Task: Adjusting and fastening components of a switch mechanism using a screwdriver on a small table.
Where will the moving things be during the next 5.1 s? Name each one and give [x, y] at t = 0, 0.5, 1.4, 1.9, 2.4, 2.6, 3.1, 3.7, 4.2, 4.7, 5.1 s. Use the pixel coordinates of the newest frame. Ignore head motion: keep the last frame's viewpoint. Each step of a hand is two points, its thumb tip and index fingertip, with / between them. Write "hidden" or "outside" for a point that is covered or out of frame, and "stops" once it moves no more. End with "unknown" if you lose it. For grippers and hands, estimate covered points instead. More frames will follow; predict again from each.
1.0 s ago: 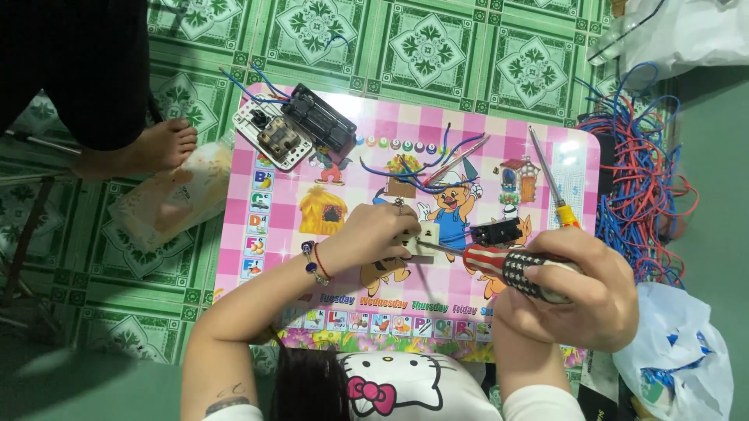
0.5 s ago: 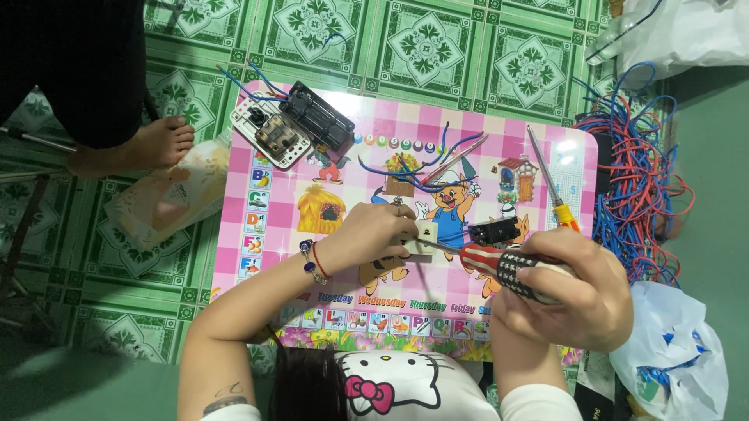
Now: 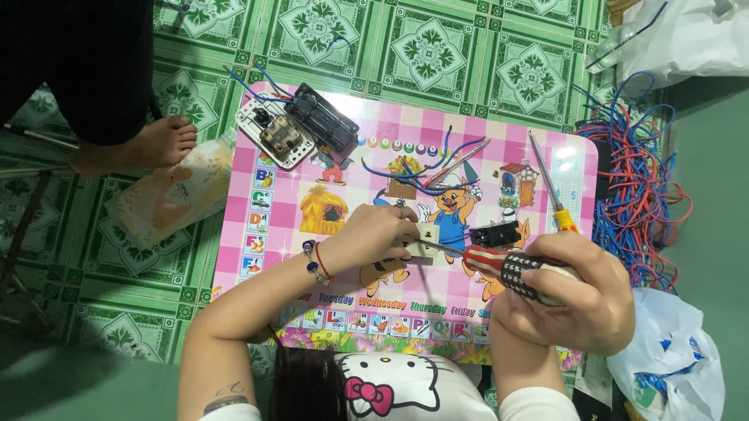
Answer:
screwdriver with American flag handle: [495, 264] [496, 265] [497, 268] [496, 267] [494, 271] [490, 272] [494, 266] [535, 270] [626, 299] stops
left hand: [405, 256]/[412, 239] [406, 255]/[412, 239] [405, 255]/[412, 239] [405, 254]/[411, 240] [406, 254]/[411, 239] [406, 253]/[412, 239] [407, 253]/[413, 236] [414, 234]/[412, 230] [417, 228]/[413, 222] stops
right hand: [505, 285]/[537, 271] [503, 287]/[538, 275] [503, 291]/[537, 281] [502, 293]/[532, 278] [495, 301]/[523, 294] [492, 314]/[510, 301] [493, 298]/[513, 281] [554, 300]/[613, 286] [713, 336]/outside [703, 325]/outside [714, 331]/outside

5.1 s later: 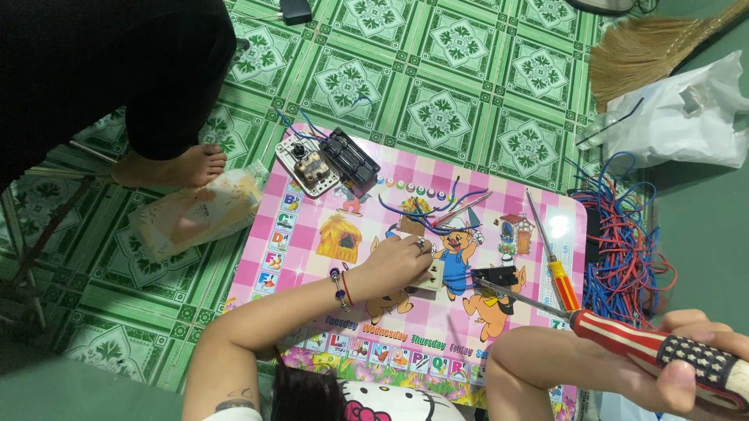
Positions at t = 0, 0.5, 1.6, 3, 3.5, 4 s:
right hand: [696, 370]/outside [693, 372]/[734, 346] [676, 365]/[719, 336] [666, 359]/[705, 332] [667, 358]/[705, 331] [664, 357]/[698, 329]

